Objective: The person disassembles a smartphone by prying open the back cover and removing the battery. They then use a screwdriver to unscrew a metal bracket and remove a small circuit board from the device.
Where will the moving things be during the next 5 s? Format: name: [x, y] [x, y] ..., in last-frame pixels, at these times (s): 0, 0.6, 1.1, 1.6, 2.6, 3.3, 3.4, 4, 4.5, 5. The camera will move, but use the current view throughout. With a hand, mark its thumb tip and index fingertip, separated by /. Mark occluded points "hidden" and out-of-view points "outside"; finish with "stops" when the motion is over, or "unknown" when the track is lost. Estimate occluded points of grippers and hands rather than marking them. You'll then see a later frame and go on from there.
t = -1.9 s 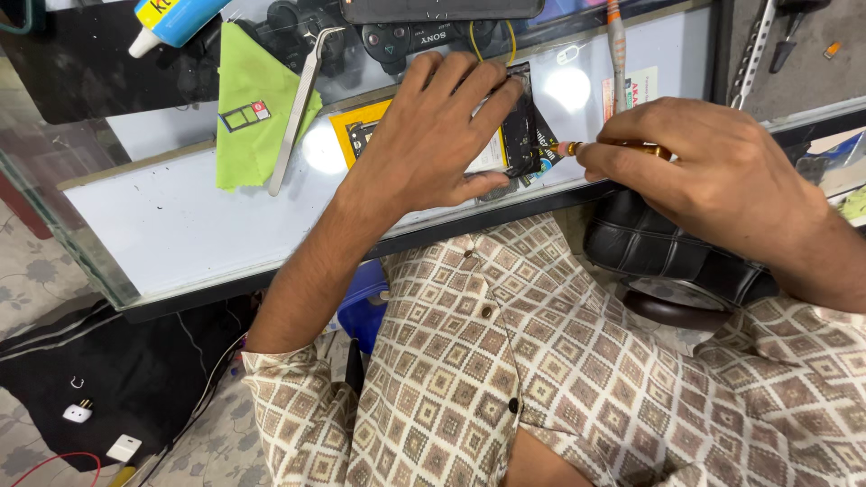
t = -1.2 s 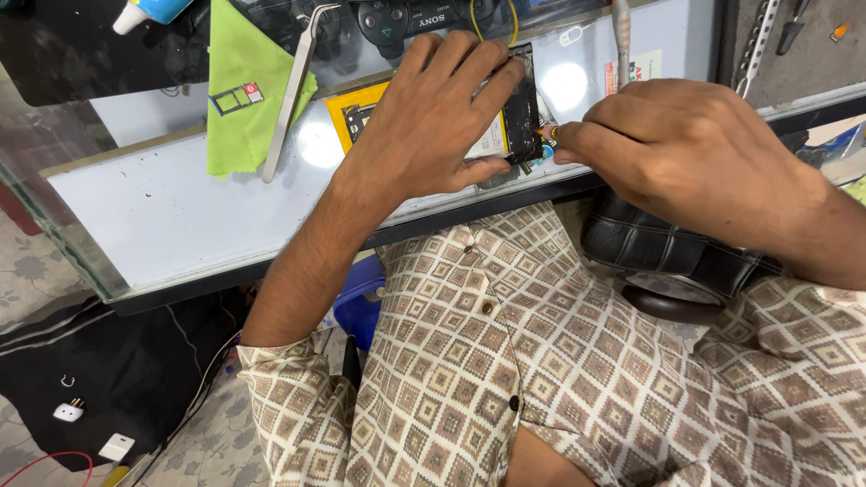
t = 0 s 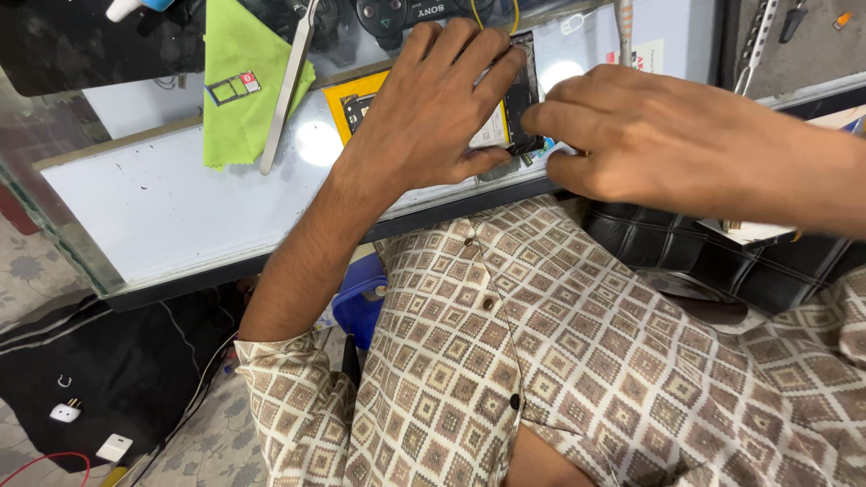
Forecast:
gold precision screwdriver: hidden [575, 125] [554, 121] [575, 130] [630, 107] [603, 129] [603, 131] [543, 139] [557, 138] [571, 138]
left hand: [500, 159]/[516, 51] [502, 157]/[513, 47] [500, 164]/[515, 55] [517, 171]/[525, 74] unknown
right hand: [585, 160]/[546, 141] [597, 136]/[553, 113] [579, 158]/[563, 106] [593, 172]/[562, 134] [605, 118]/[613, 106] [583, 150]/[579, 135] [585, 151]/[579, 136] [603, 157]/[566, 132] [597, 168]/[563, 159] [585, 161]/[559, 141]

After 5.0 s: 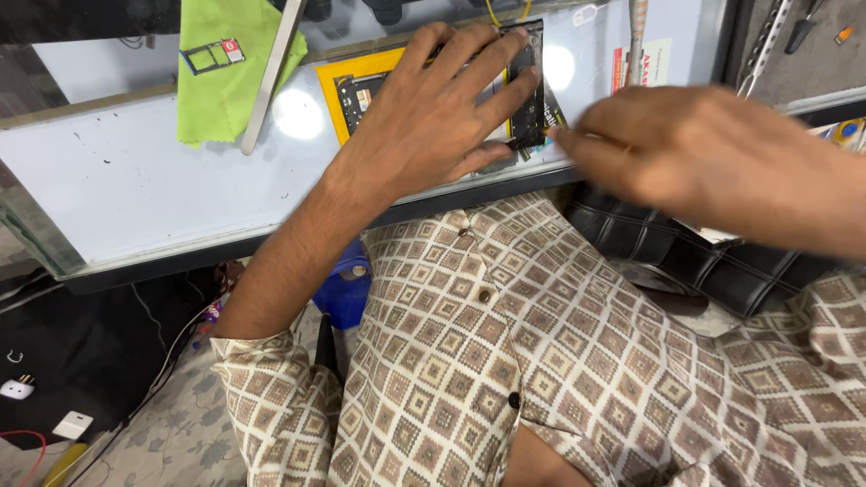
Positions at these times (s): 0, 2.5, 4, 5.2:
opened smartphone with exposed battery: [441, 107] [453, 110] [454, 96] [458, 98]
gold precision screwdriver: [593, 138] [624, 143] [562, 128] [580, 144]
left hand: [503, 158]/[527, 76] [462, 25]/outside [520, 149]/[547, 75] [523, 165]/[575, 26]
right hand: [605, 164]/[580, 140] [605, 160]/[596, 149] [612, 157]/[601, 134] [620, 167]/[581, 145]

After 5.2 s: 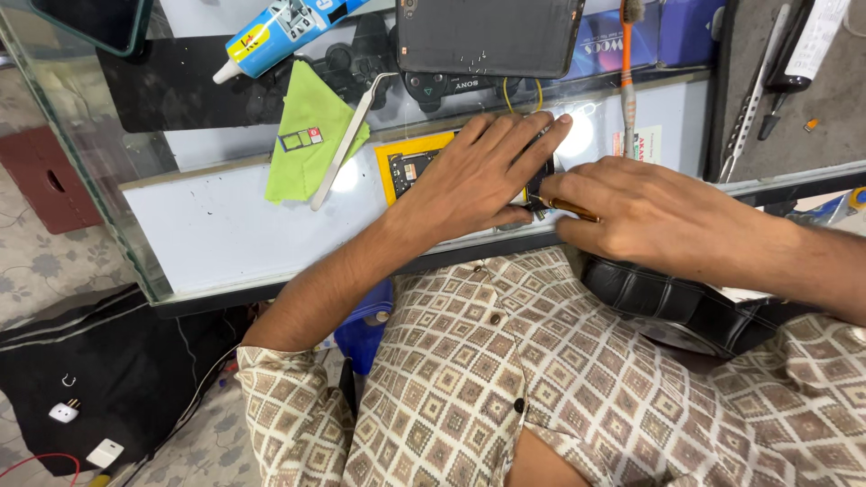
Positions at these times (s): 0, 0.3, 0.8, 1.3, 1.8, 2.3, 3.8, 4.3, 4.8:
opened smartphone with exposed battery: [471, 170] [474, 174] [469, 184] [470, 182] [473, 183] [462, 180] [438, 192] [434, 165] [440, 147]
gold precision screwdriver: [568, 208] [572, 217] [568, 211] [569, 215] [556, 203] [567, 202] [591, 173] [579, 178] [576, 178]
yellow and black bubble pouch: [409, 149] [409, 149] [409, 149] [409, 149] [409, 149] [409, 149] [409, 149] [423, 123] [422, 107]
left hand: [525, 226]/[561, 121] [524, 226]/[559, 124] [522, 233]/[552, 138] [522, 228]/[552, 134] [505, 243]/[506, 190] [506, 227]/[505, 208] [437, 155]/[427, 125] [455, 219]/[463, 196] [468, 218]/[483, 194]
right hand: [602, 227]/[569, 209] [599, 218]/[564, 202] [585, 229]/[551, 206] [597, 226]/[557, 204] [584, 233]/[565, 197] [591, 221]/[550, 202] [585, 175]/[601, 159] [581, 176]/[596, 172] [595, 179]/[620, 160]

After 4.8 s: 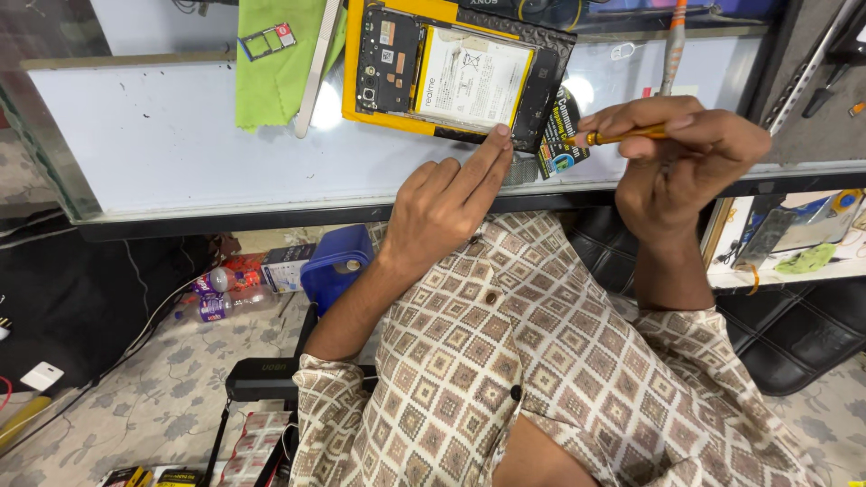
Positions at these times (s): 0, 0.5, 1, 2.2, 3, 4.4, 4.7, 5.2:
gold precision screwdriver: [622, 135] [568, 140] [555, 144] [571, 153] [573, 148] [565, 146] [577, 147] [678, 152]
left hand: [479, 168]/[502, 141] [495, 160]/[496, 138] [495, 162]/[496, 138] [487, 160]/[492, 140] [489, 159]/[490, 132] [509, 151]/[520, 123] [507, 153]/[521, 127] [482, 30]/[499, 16]
right hand: [645, 140]/[681, 120] [592, 131]/[589, 144] [557, 171]/[583, 162] [589, 182]/[541, 147] [597, 175]/[556, 156] [600, 174]/[564, 148] [600, 172]/[573, 156] [630, 158]/[646, 156]

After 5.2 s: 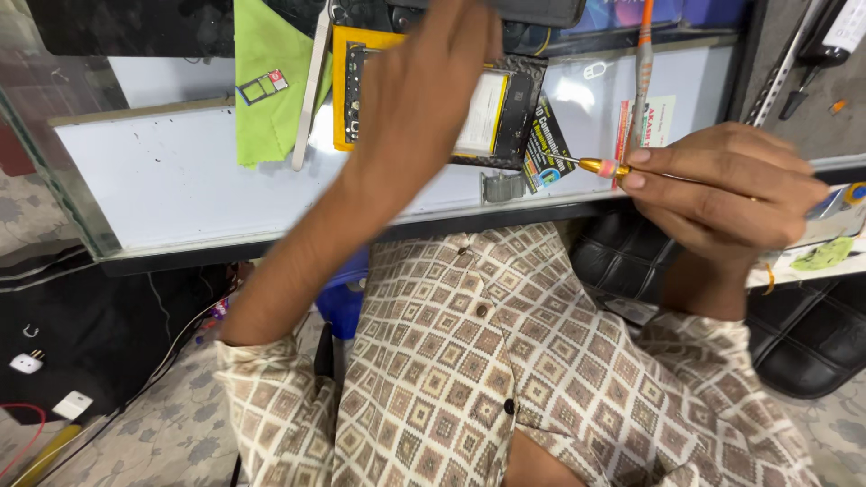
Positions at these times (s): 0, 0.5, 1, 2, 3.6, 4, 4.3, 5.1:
opened smartphone with exposed battery: [444, 104] [444, 104] [443, 91] [494, 101] [510, 116] [512, 127] [511, 128] [511, 137]
gold precision screwdriver: [643, 174] [620, 142] [625, 108] [561, 91] stops
small black board cover bracket: [514, 116] [514, 116] [514, 116] hidden [518, 53] [513, 60] [516, 60] [486, 45]
left hand: [458, 61]/[472, 48] [444, 23]/[454, 9] [458, 160]/[463, 53] [550, 99]/[484, 17] [486, 75]/[473, 40] [491, 79]/[466, 44] [489, 50]/[478, 42] [452, 66]/[431, 62]
right hand: [603, 178]/[616, 177] [617, 139]/[641, 135] [627, 122]/[639, 147] [494, 163]/[499, 103] [531, 143]/[516, 114] [533, 150]/[517, 118] [530, 150]/[513, 120] [543, 154]/[520, 122]

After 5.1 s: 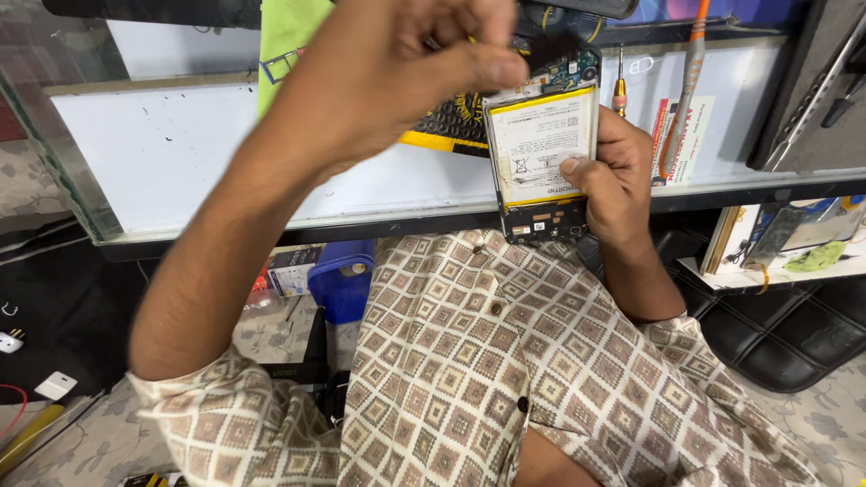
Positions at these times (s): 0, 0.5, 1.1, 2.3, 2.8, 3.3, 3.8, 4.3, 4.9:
opened smartphone with exposed battery: [543, 143] [536, 157] [541, 158] [535, 161] [535, 161] [526, 187] [517, 195] [523, 195] [510, 210]
small black board cover bracket: [544, 51] [277, 52] [167, 71] hidden hidden hidden hidden hidden hidden
left hand: [508, 72]/[485, 66] [273, 48]/[251, 45] [139, 52]/[100, 55] unknown
right hand: [574, 163]/[552, 128] [573, 177]/[549, 143] [572, 178]/[548, 151] [571, 182]/[546, 148] [561, 184]/[541, 150] [543, 207]/[536, 184] [539, 216]/[534, 195] [547, 219]/[532, 187] [539, 230]/[537, 207]

